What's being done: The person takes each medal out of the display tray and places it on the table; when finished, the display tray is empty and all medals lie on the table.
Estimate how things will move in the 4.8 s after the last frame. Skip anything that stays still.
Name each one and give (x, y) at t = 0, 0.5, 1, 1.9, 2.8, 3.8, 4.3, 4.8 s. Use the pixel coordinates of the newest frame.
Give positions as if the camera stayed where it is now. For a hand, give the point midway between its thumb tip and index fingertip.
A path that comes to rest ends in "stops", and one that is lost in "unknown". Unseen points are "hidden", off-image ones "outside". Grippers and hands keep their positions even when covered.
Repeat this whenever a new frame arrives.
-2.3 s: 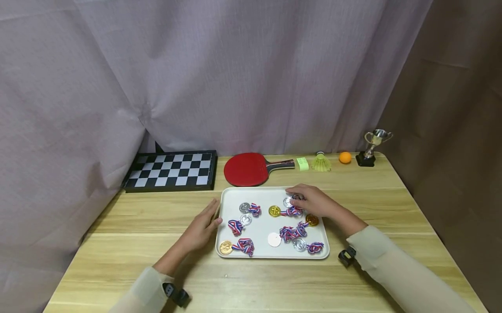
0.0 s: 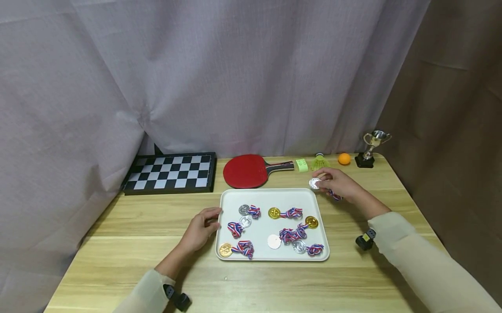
gold medal with striped ribbon: (311, 223) (311, 223) (311, 223) (311, 223) (311, 223) (314, 223) (314, 220) (319, 211)
right hand: (322, 180) (331, 182) (331, 183) (333, 174) (316, 210) (316, 222) (317, 217) (322, 207)

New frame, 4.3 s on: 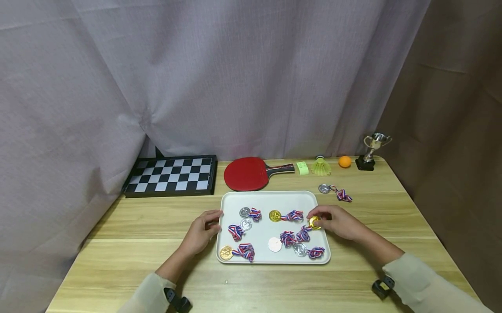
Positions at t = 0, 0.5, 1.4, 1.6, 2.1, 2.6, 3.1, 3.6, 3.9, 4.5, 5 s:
gold medal with striped ribbon: (315, 223) (320, 213) (358, 183) (358, 184) (355, 186) stops
right hand: (318, 220) (323, 209) (361, 178) (361, 180) (359, 183) (358, 184) (360, 181) (360, 177) (352, 182) (318, 218) (306, 244)

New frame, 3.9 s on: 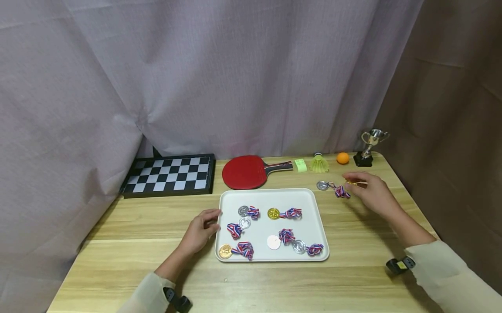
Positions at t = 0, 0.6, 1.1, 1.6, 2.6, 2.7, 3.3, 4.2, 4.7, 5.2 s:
silver medal with striped ribbon: (299, 247) (299, 247) (299, 247) (303, 248) (306, 243) (308, 238) (349, 198) (375, 182) stops
right hand: (350, 179) (316, 216) (305, 241) (306, 247) (310, 237) (313, 233) (354, 192) (380, 180) stops

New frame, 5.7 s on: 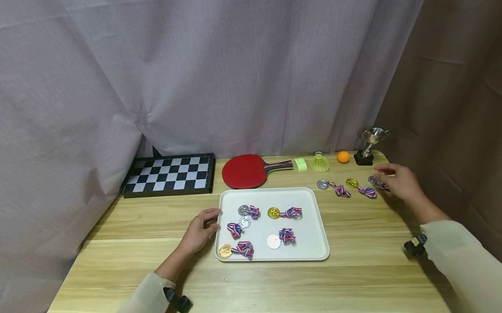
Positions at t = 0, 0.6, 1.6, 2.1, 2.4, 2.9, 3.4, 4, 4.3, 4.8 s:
gold medal with striped ribbon: (274, 212) (274, 212) (274, 212) (273, 212) (273, 212) (274, 212) (278, 207) (305, 201) (325, 200) (332, 208)
right hand: (380, 171) (351, 172) (283, 200) (279, 210) (280, 212) (281, 212) (286, 204) (312, 198) (332, 197) (339, 203)

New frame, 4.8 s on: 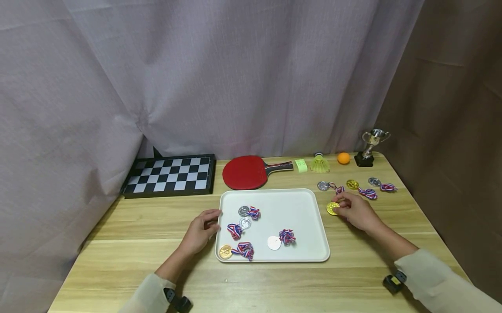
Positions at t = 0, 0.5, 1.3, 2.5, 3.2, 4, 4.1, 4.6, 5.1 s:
silver medal with striped ribbon: (274, 243) (274, 243) (274, 243) (274, 243) (274, 241) (285, 231) (291, 229) (337, 211) (365, 207)
right hand: (339, 205) (338, 208) (339, 205) (280, 231) (280, 241) (291, 228) (296, 225) (341, 207) (369, 203)

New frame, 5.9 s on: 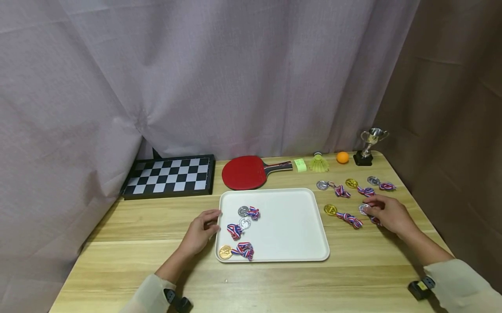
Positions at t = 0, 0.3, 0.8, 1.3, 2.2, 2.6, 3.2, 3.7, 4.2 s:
silver medal with striped ribbon: (243, 211) (243, 211) (243, 211) (243, 211) (244, 211) (245, 211) (248, 210) (269, 210) (311, 215)
right hand: (370, 205) (370, 203) (358, 196) (309, 200) (252, 208) (253, 211) (257, 207) (277, 207) (317, 209)

